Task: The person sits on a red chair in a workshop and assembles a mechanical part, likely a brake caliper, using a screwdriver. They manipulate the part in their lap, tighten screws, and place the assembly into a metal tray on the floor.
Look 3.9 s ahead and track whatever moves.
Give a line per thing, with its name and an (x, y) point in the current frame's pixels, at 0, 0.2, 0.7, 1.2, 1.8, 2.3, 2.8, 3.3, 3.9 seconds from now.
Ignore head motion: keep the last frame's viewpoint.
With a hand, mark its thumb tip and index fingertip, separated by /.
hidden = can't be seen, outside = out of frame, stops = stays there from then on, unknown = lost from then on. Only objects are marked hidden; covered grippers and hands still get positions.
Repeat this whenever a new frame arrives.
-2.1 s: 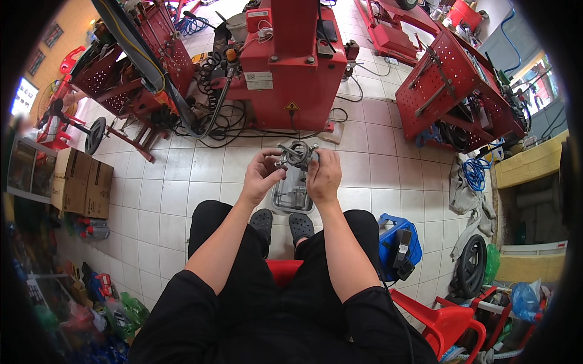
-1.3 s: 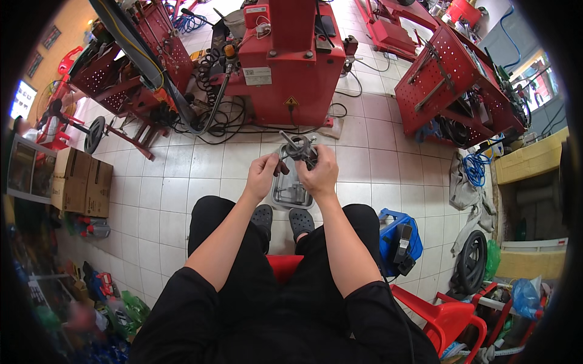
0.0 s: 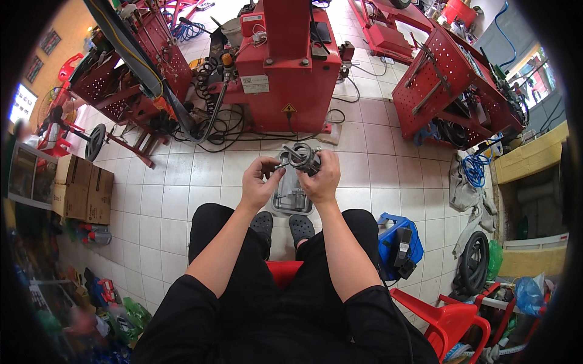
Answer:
grey metal puller assembly with threaded rod: (302, 157) (301, 158) (300, 158) (299, 158) (298, 159) (278, 169) (308, 167) (301, 169) (297, 164)
left hand: (280, 170)/(278, 163) (283, 171)/(278, 159) (281, 166)/(282, 162) (280, 166)/(283, 160) (279, 166)/(282, 168) (264, 164)/(275, 162) (274, 164)/(283, 168) (285, 172)/(282, 168) (283, 169)/(284, 163)

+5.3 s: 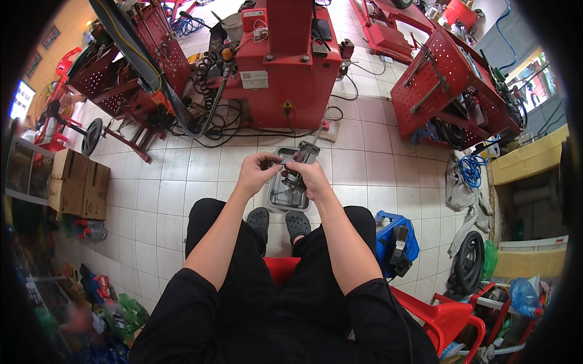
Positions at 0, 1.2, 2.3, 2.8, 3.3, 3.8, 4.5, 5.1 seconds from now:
left hand: (280, 167)/(280, 160) (277, 157)/(280, 153) (272, 153)/(277, 152) (272, 153)/(276, 152) (270, 152)/(274, 151) (271, 154)/(275, 152) stops
right hand: (289, 163)/(294, 157) (287, 160)/(293, 158) (282, 161)/(290, 161) (282, 160)/(289, 161) (284, 159)/(289, 161) (284, 161)/(286, 162) (277, 164)/(283, 162) (278, 165)/(285, 164)

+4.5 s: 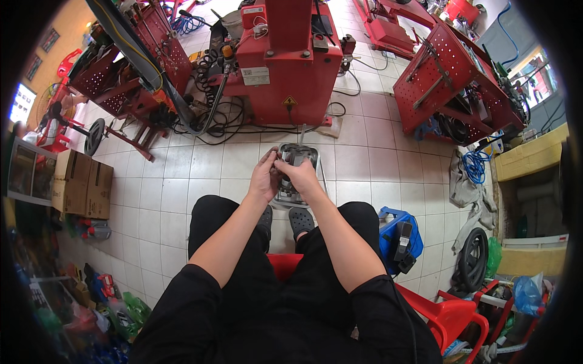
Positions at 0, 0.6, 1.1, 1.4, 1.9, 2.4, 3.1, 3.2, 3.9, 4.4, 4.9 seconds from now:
left hand: (272, 153)/(275, 148) (272, 153)/(277, 149) (271, 154)/(276, 150) (272, 154)/(277, 150) (267, 156)/(270, 152) (274, 152)/(278, 153) (282, 154)/(287, 158) (282, 154)/(287, 159) (280, 153)/(282, 150) (275, 151)/(278, 156) (276, 155)/(279, 157)
right hand: (279, 159)/(285, 158) (280, 161)/(287, 160) (277, 165)/(284, 159) (276, 165)/(285, 160) (282, 167)/(284, 162) (285, 168)/(289, 161) (294, 159)/(293, 155) stops

